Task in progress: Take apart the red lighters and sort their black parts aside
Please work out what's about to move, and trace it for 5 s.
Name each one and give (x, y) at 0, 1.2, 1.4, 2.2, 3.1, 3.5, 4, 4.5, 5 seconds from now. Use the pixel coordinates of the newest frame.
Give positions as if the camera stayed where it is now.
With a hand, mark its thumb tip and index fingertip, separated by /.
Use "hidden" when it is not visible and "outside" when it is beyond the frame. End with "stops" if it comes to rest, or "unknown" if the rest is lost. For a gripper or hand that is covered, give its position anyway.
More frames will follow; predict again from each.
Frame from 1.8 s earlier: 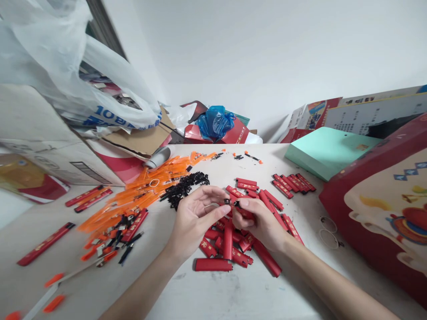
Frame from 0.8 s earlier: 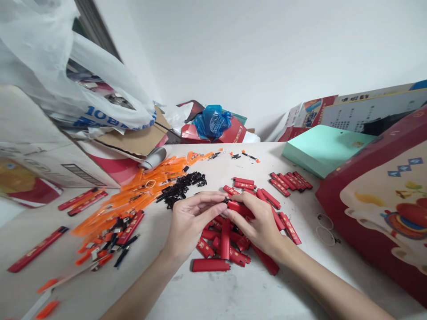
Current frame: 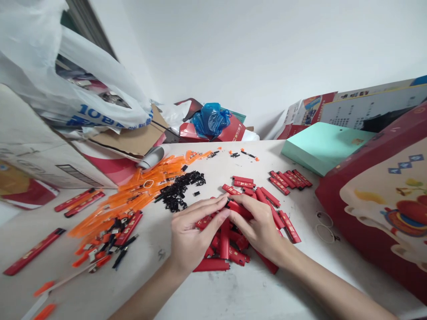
red lighter: (238, 209) (242, 206) (243, 206) (244, 208) (243, 206) (275, 172) (278, 176) (281, 180) (281, 180)
left hand: (225, 214)/(229, 201) (223, 208)/(227, 205) (222, 208)/(224, 206) (223, 211)/(227, 208) (224, 210)/(229, 207) (199, 196)/(199, 188) (198, 194)/(199, 194) (218, 201)/(222, 199) (214, 200)/(217, 197)
right hand: (229, 213)/(224, 202) (230, 208)/(226, 203) (231, 210)/(226, 203) (235, 212)/(225, 208) (235, 209)/(226, 206) (269, 172)/(268, 173) (272, 174)/(269, 174) (226, 213)/(222, 203) (231, 204)/(226, 196)

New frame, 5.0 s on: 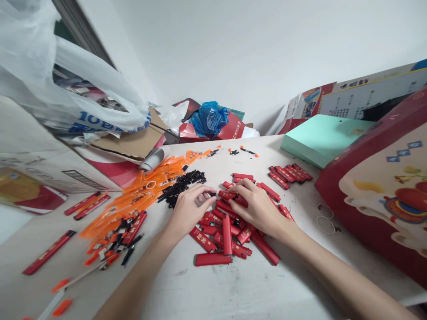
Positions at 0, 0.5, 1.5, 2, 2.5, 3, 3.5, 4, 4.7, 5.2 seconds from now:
red lighter: (229, 196) (229, 196) (237, 202) (237, 205) (236, 202) (236, 203) (242, 196) stops
small black lighter part: (213, 195) (216, 190) (226, 196) (227, 201) (225, 196) (227, 195) hidden hidden hidden hidden
left hand: (214, 197)/(217, 194) (215, 193)/(218, 187) (224, 204)/(228, 193) (226, 206)/(226, 200) (226, 202)/(223, 196) (227, 202)/(226, 197) (208, 189)/(210, 184) (198, 190)/(199, 187) (199, 193)/(201, 191) (204, 189)/(202, 192)
right hand: (231, 200)/(226, 193) (236, 186)/(235, 190) (230, 205)/(228, 204) (232, 208)/(239, 214) (232, 205)/(229, 202) (230, 205)/(226, 203) (229, 197)/(238, 203) (236, 193)/(243, 202) (232, 194)/(234, 200) (230, 197)/(229, 199)

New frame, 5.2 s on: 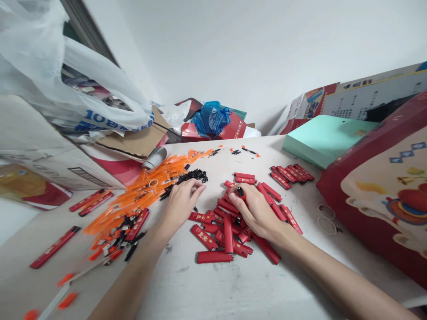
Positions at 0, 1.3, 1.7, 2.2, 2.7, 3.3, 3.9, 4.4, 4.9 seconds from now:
red lighter: (242, 196) (233, 201) (235, 201) (237, 204) (241, 206) (248, 207) (266, 175) (277, 170) hidden
small black lighter part: (202, 184) (223, 193) (226, 195) (230, 199) (233, 202) hidden hidden hidden hidden
left hand: (206, 187)/(204, 191) (221, 198)/(220, 191) (223, 199)/(226, 194) (226, 205)/(229, 204) (227, 208)/(231, 205) (210, 187)/(210, 185) (205, 191)/(209, 180) (205, 190)/(209, 185) (205, 192)/(209, 188)
right hand: (232, 196)/(231, 198) (228, 203)/(225, 200) (229, 203)/(224, 199) (227, 204)/(241, 214) (229, 207)/(250, 214) (240, 203)/(258, 214) (256, 170)/(256, 177) (274, 169)/(273, 169) (260, 185)/(260, 185)

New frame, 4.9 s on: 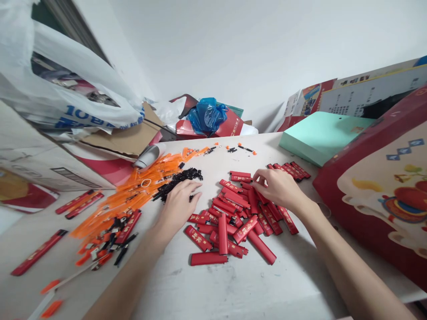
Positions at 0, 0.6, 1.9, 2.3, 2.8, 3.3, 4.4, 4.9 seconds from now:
red lighter: (260, 194) (258, 188) (231, 198) (231, 197) (228, 196) (230, 198) (231, 201) (230, 202)
small black lighter part: hidden (190, 197) (215, 191) (216, 190) (216, 192) (217, 192) (218, 196) (219, 197)
left hand: (199, 192)/(203, 187) (193, 196)/(193, 200) (216, 198)/(214, 190) (215, 197)/(212, 193) (213, 197)/(213, 192) (215, 198)/(213, 195) (216, 203)/(216, 202) (216, 205)/(218, 205)
right hand: (256, 183)/(256, 184) (260, 189)/(260, 186) (225, 205)/(222, 192) (228, 201)/(222, 190) (228, 199)/(219, 192) (225, 203)/(220, 191) (225, 205)/(222, 199) (225, 205)/(221, 200)

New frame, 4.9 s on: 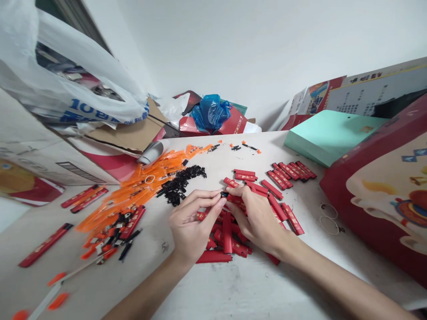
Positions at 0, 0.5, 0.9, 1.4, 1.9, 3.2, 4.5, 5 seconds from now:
red lighter: (235, 200) (237, 201) (240, 203) (240, 201) (244, 188) (235, 197) stops
small black lighter part: hidden hidden hidden hidden hidden (209, 203) (219, 195) (221, 196)
left hand: (221, 203)/(224, 203) (222, 203)/(223, 205) (227, 205)/(223, 199) (227, 203)/(221, 195) (189, 184)/(190, 179) (209, 207)/(207, 207) (216, 198)/(218, 195) (218, 201)/(222, 196)
right hand: (231, 203)/(227, 198) (231, 205)/(229, 201) (231, 209)/(232, 203) (231, 206)/(233, 203) (237, 191)/(238, 185) (231, 202)/(225, 197) (228, 203)/(220, 193) (228, 203)/(222, 197)

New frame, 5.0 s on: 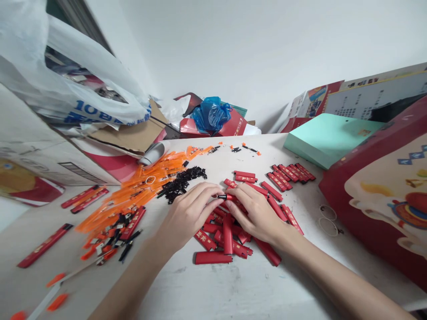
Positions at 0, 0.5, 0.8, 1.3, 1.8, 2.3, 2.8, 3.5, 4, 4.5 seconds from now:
red lighter: (233, 199) (234, 201) (235, 200) (235, 203) (236, 197) (236, 203) (235, 202) (237, 201) (260, 173) (287, 167)
left hand: (219, 202)/(223, 197) (223, 200)/(227, 197) (223, 200)/(226, 191) (223, 201)/(228, 190) (229, 200)/(229, 186) (227, 204)/(228, 194) (222, 205)/(229, 197) (224, 202)/(226, 193) (207, 184)/(206, 181) (191, 192)/(193, 188)
right hand: (229, 204)/(223, 198) (229, 205)/(224, 201) (230, 205)/(223, 200) (229, 206)/(221, 198) (235, 204)/(228, 185) (235, 207)/(227, 191) (235, 207)/(226, 193) (234, 204)/(227, 193) (255, 174)/(252, 172) (286, 168)/(287, 167)

